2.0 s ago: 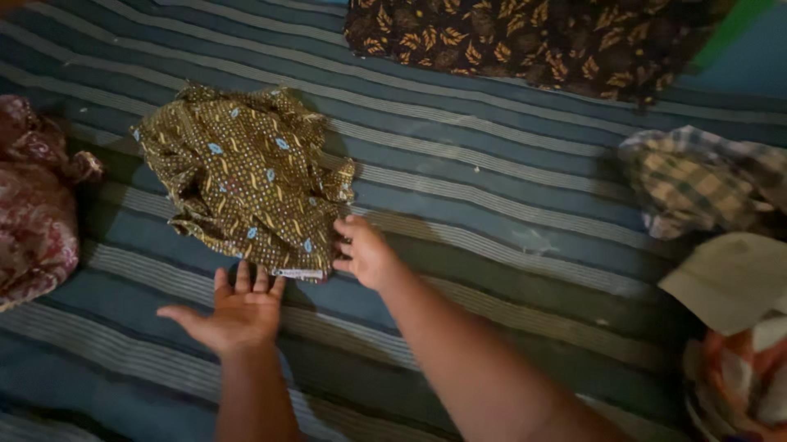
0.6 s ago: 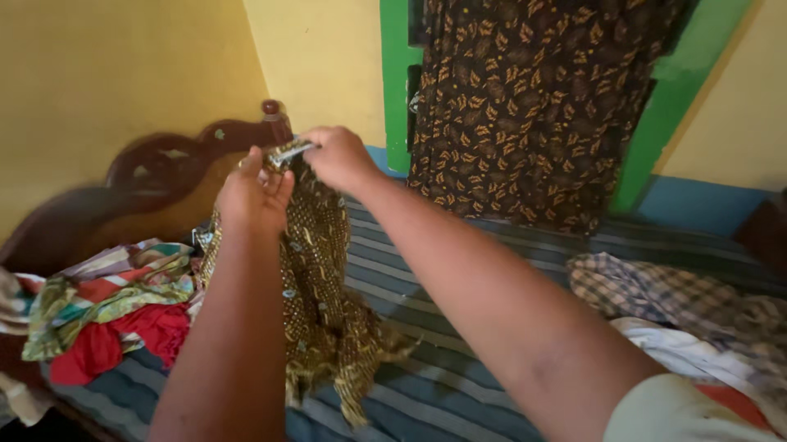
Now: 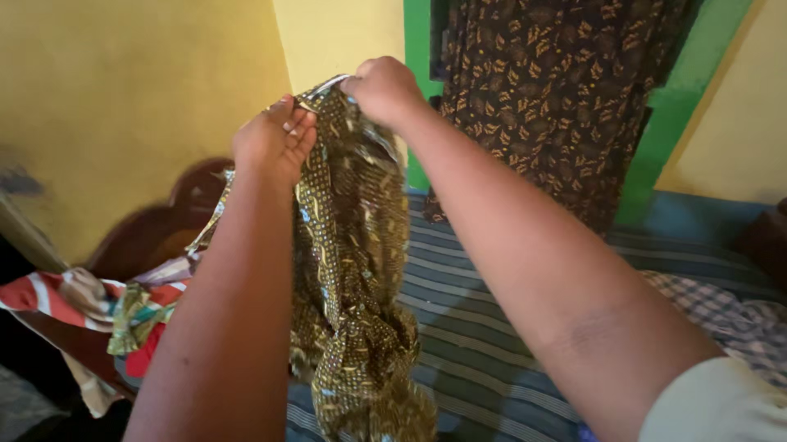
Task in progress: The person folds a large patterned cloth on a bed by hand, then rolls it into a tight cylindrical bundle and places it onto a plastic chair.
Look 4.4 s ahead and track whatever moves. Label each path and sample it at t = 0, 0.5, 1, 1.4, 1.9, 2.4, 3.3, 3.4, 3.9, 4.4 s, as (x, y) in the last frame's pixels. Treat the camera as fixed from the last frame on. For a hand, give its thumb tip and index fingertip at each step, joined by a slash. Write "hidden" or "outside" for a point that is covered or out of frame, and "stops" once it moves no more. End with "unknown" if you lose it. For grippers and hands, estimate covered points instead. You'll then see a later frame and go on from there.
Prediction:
olive-brown patterned cloth: (350, 264) (338, 234) (354, 274) (337, 276) (335, 294) (328, 260) (303, 313) (309, 311) (323, 301) (327, 283)
left hand: (284, 100)/(292, 102) (292, 104)/(289, 115) (305, 105)/(305, 107) (241, 128)/(245, 126) (260, 136)/(260, 136) (231, 119)/(237, 120) (181, 176)/(186, 171) (176, 180)/(181, 174) (263, 178)/(240, 146) (214, 117)/(218, 117)
right hand: (344, 85)/(357, 97) (334, 77)/(336, 84) (341, 118)/(336, 111) (363, 120)/(360, 121) (319, 162)/(314, 153) (320, 81)/(321, 92) (298, 194)/(290, 188) (313, 196)/(310, 194) (285, 135)/(282, 129) (339, 179)/(338, 178)

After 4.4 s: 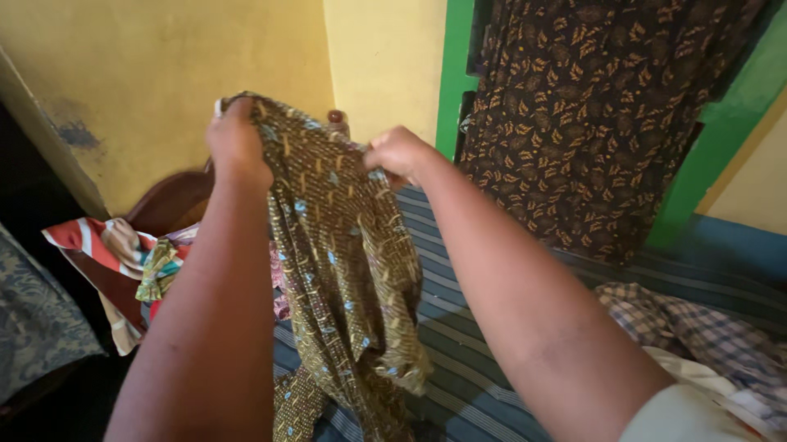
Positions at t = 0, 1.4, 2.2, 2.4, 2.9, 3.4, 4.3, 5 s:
olive-brown patterned cloth: (344, 270) (381, 275) (359, 250) (357, 267) (366, 281) (395, 251) (373, 244) (386, 263)
left hand: (250, 99)/(254, 99) (347, 133)/(351, 123) (251, 97)/(258, 101) (302, 102)/(306, 108) (340, 143)/(339, 119) (317, 158)/(311, 159) (270, 153)/(267, 156) (370, 171)/(356, 167)
right hand: (365, 169)/(364, 168) (367, 114)/(368, 117) (429, 133)/(425, 129) (406, 106)/(401, 105) (355, 149)/(359, 146) (409, 73)/(413, 73) (437, 85)/(441, 79) (376, 119)/(378, 112)

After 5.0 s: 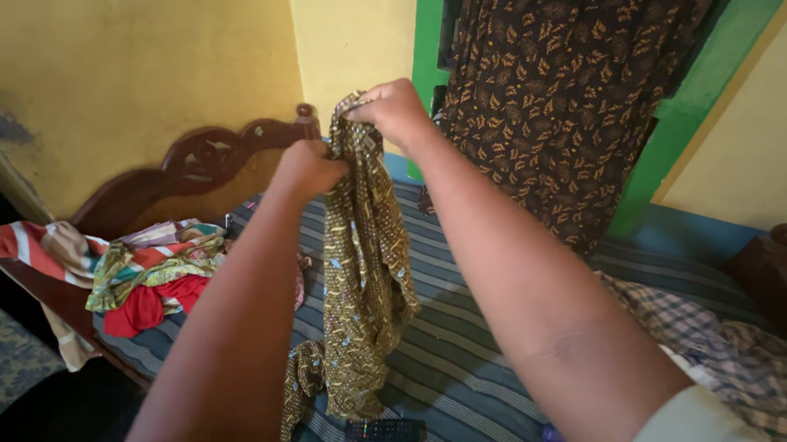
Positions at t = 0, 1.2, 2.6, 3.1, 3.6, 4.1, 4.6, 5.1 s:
olive-brown patterned cloth: (363, 264) (352, 287) (363, 306) (359, 306) (367, 314) (365, 300) (376, 271) (368, 247)
left hand: (344, 170)/(328, 166) (284, 164)/(288, 168) (312, 186)/(314, 194) (309, 193)/(317, 193) (318, 196)/(321, 198) (347, 196)/(353, 197) (344, 159)/(340, 165) (357, 178)/(359, 168)
right hand: (348, 117)/(350, 108) (348, 152)/(358, 141) (340, 174)/(349, 181) (324, 187)/(323, 186) (332, 196)/(327, 196) (354, 182)/(350, 189) (342, 141)/(339, 149) (338, 61)/(328, 73)

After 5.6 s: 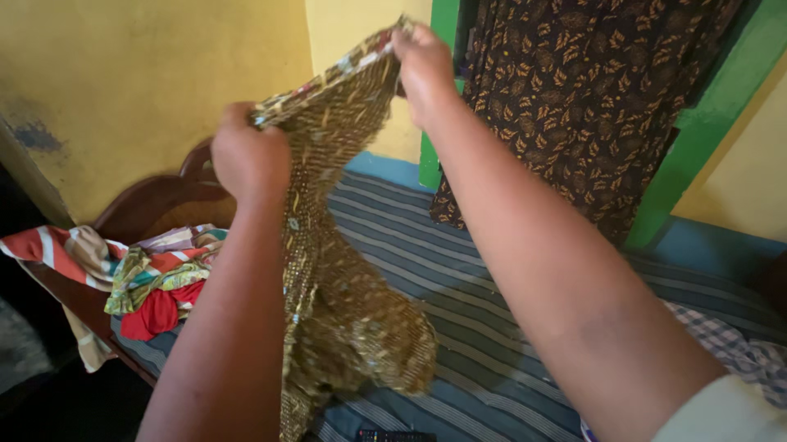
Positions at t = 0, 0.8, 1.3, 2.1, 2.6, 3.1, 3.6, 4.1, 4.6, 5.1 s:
olive-brown patterned cloth: (330, 252) (368, 273) (362, 272) (350, 227) (343, 246) (339, 250) (348, 289) (355, 250) (348, 239) (332, 214)
left hand: (275, 140)/(268, 128) (373, 157)/(376, 158) (354, 162)/(346, 175) (248, 175)/(273, 146) (276, 169)/(254, 169) (277, 146)/(272, 151) (323, 146)/(325, 147) (310, 181)/(305, 190) (246, 152)/(244, 153) (234, 98)/(214, 90)
right hand: (399, 34)/(388, 47) (353, 120)/(345, 121) (332, 112)/(320, 109) (432, 25)/(424, 28) (445, 57)/(436, 58) (436, 72)/(428, 78) (338, 160)/(333, 159) (373, 75)/(369, 75) (406, 64)/(405, 67) (427, 15)/(426, 19)

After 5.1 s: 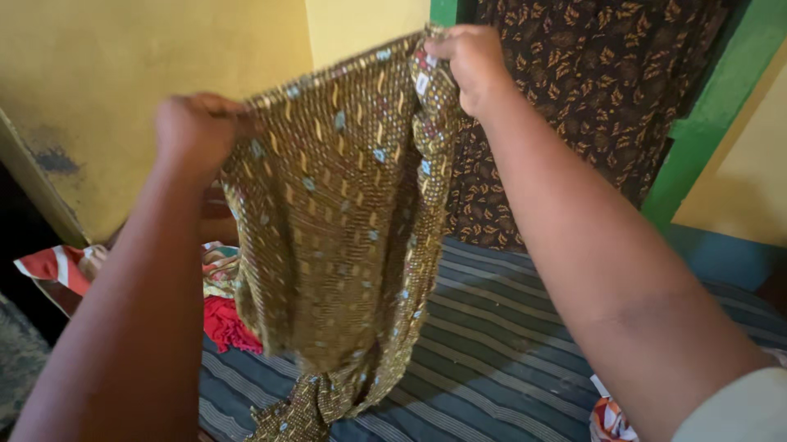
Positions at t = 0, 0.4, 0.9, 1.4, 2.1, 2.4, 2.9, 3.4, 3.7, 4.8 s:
olive-brown patterned cloth: (342, 227) (350, 255) (359, 249) (359, 265) (369, 301) (374, 295) (375, 295) (371, 281) (374, 271) (375, 265)
left hand: (251, 121)/(233, 114) (294, 145)/(288, 152) (283, 155)/(288, 139) (301, 163)/(293, 155) (340, 208)/(335, 205) (325, 197)/(327, 194) (333, 188)/(330, 195) (319, 177)/(320, 176) (327, 202)/(327, 205) (345, 215)/(329, 214)
right hand: (428, 43)/(426, 46) (431, 95)/(431, 97) (411, 78)/(408, 82) (431, 109)/(431, 113) (360, 180)/(357, 177) (373, 166)/(373, 165) (383, 164)/(381, 162) (370, 136)/(370, 136) (379, 116)/(382, 113) (391, 102)/(393, 102)

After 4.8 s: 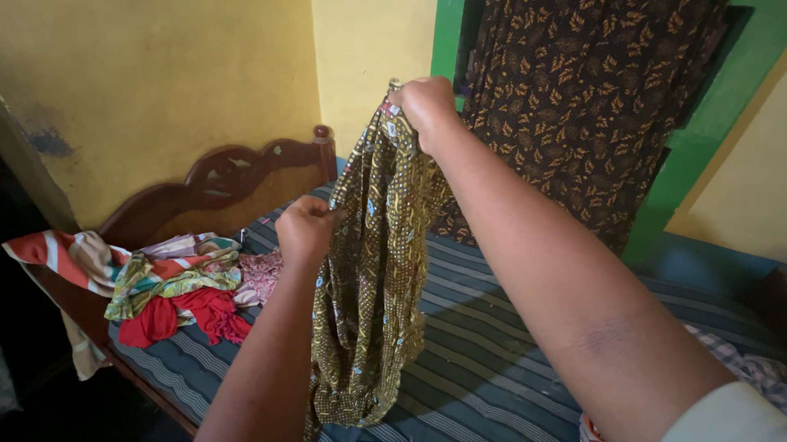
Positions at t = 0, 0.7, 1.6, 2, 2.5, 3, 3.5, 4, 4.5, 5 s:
olive-brown patterned cloth: (369, 264) (376, 270) (365, 276) (358, 272) (352, 272) (362, 304) (367, 281) (384, 278) (380, 305) (379, 324)
left hand: (339, 211)/(323, 210) (333, 211)/(333, 211) (293, 196)/(303, 186) (286, 192)/(286, 168) (254, 160)/(257, 150) (342, 171)/(348, 174) (291, 213)/(286, 203) (274, 212)/(268, 208) (330, 203)/(340, 213) (350, 196)/(347, 208)
right hand: (392, 96)/(394, 96) (394, 104)/(399, 103) (418, 122)/(421, 121) (401, 117)/(404, 115) (410, 113)/(413, 112) (354, 195)/(348, 191) (389, 144)/(390, 144) (446, 146)/(451, 143) (388, 171)/(388, 179) (362, 200)/(357, 195)

